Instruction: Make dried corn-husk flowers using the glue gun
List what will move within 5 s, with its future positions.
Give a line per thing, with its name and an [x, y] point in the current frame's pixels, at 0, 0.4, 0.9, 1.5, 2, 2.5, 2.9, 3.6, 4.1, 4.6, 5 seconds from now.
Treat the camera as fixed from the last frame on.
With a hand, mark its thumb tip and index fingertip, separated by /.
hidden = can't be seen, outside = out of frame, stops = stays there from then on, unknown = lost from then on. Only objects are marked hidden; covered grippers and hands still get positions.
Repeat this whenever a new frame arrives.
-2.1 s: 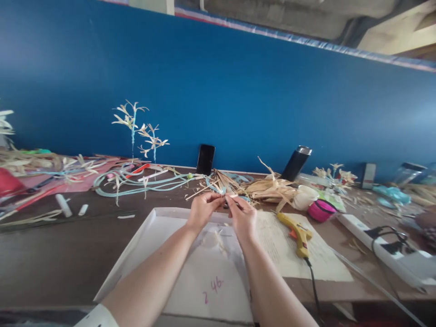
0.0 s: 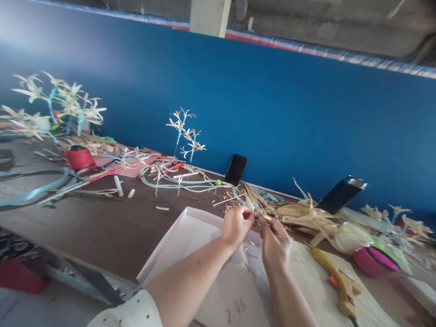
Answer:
small pale corn-husk piece: [255, 213] [240, 202] [252, 198] [253, 208] [259, 215] [255, 212] [254, 210] [260, 213] [254, 209] [238, 199] [251, 206]
left hand: [254, 215]/[255, 215] [240, 204]/[243, 207] [250, 203]/[251, 206] [255, 211]/[254, 211] [260, 218]/[256, 218] [258, 213]/[253, 214] [257, 212]/[253, 212] [260, 218]/[257, 219] [253, 209]/[251, 211] [241, 202]/[241, 204] [251, 209]/[250, 210]
right hand: [261, 215]/[261, 213] [269, 216]/[269, 215] [263, 219]/[262, 215] [260, 217]/[258, 211] [262, 218]/[261, 222] [275, 215]/[275, 217] [264, 217]/[263, 218] [264, 218]/[262, 211] [262, 217]/[260, 215] [302, 222]/[306, 222] [273, 215]/[270, 214]

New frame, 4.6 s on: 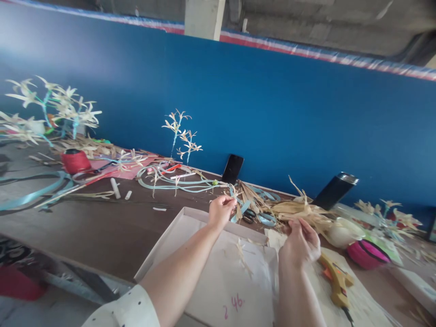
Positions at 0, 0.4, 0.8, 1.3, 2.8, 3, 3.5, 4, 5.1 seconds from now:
small pale corn-husk piece: [234, 197] [246, 204] [251, 209] [255, 210] [251, 210] [252, 211] [244, 200] [245, 199] [259, 212]
left hand: [237, 200]/[236, 202] [246, 206]/[245, 208] [251, 212]/[250, 212] [252, 217]/[255, 218] [251, 211]/[252, 213] [252, 212]/[254, 214] [245, 198]/[246, 202] [249, 206]/[248, 203] [254, 217]/[259, 213]
right hand: [296, 218]/[300, 218] [268, 212]/[266, 211] [266, 213]/[263, 211] [257, 214]/[256, 213] [254, 214]/[252, 216] [254, 215]/[253, 217] [262, 212]/[261, 213] [263, 213]/[265, 206] [264, 215]/[261, 212]

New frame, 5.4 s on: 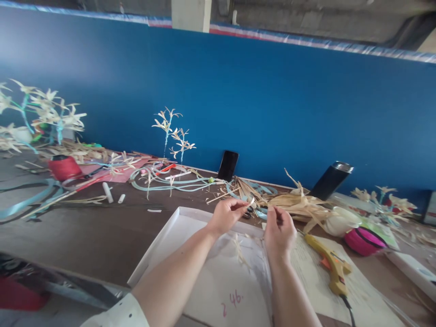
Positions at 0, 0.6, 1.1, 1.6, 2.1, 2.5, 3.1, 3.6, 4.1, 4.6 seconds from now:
small pale corn-husk piece: [251, 202] [242, 224] [245, 200] [248, 211] [247, 210] [246, 210] [248, 211] stops
left hand: [248, 208]/[249, 204] [243, 225]/[241, 225] [243, 204]/[243, 199] [248, 214]/[247, 214] [246, 213]/[245, 217] [247, 213]/[246, 218] [251, 213]/[246, 217] [251, 213]/[247, 216] stops
right hand: [272, 207]/[271, 207] [274, 206]/[278, 204] [260, 208]/[262, 200] [252, 210]/[252, 200] [252, 212]/[253, 199] [248, 211]/[247, 209] [250, 210]/[248, 211] [251, 210]/[249, 211] [263, 208]/[261, 210] [255, 210]/[252, 207]

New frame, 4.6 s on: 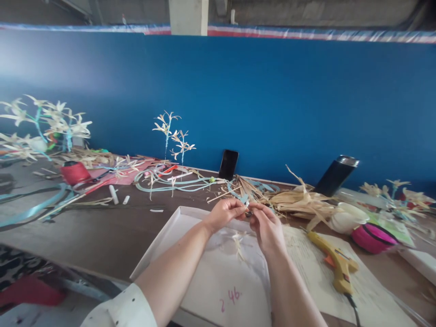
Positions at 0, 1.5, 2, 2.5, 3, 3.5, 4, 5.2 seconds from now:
small pale corn-husk piece: [247, 207] [243, 208] [242, 206] [241, 206] [240, 207] [240, 205] [239, 207] [232, 195]
left hand: [248, 208]/[246, 212] [243, 205]/[243, 207] [242, 204]/[241, 209] [240, 203]/[239, 208] [240, 203]/[237, 207] [239, 201]/[236, 206] [238, 201]/[236, 205] [232, 195]/[231, 200]
right hand: [253, 207]/[251, 204] [245, 210]/[246, 212] [243, 212]/[244, 213] [241, 211]/[243, 213] [241, 211]/[244, 213] [242, 209]/[244, 211] [241, 209]/[244, 212] [264, 206]/[266, 207]

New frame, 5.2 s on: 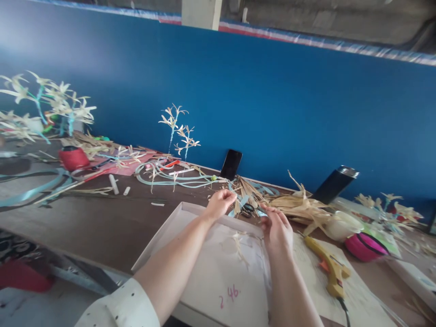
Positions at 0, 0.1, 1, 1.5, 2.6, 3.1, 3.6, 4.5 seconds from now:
small pale corn-husk piece: [236, 195] [236, 196] [236, 197] [237, 198] [239, 204] [240, 205] [247, 204] [245, 205]
left hand: [237, 195]/[235, 200] [238, 196]/[235, 200] [239, 196]/[236, 202] [238, 196]/[235, 200] [241, 199]/[238, 202] [242, 199]/[239, 203] [248, 204]/[247, 203] [245, 203]/[246, 204]
right hand: [267, 208]/[268, 210] [268, 208]/[268, 209] [260, 206]/[261, 202] [257, 205]/[258, 200] [243, 208]/[240, 208] [241, 209]/[238, 213] [247, 207]/[244, 207] [245, 208]/[243, 207]

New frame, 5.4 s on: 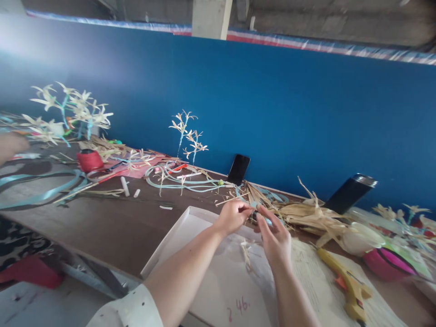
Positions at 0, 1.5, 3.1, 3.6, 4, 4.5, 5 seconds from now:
small pale corn-husk piece: [255, 210] [258, 215] [251, 208] [254, 208] [245, 197] [257, 210] [258, 213]
left hand: [254, 210]/[255, 212] [255, 216]/[257, 220] [250, 204]/[254, 205] [254, 209]/[256, 206] [243, 200]/[247, 197] [258, 210]/[256, 207] [258, 211]/[257, 212]
right hand: [259, 216]/[261, 207] [261, 213]/[260, 217] [257, 216]/[251, 215] [256, 217]/[254, 223] unknown

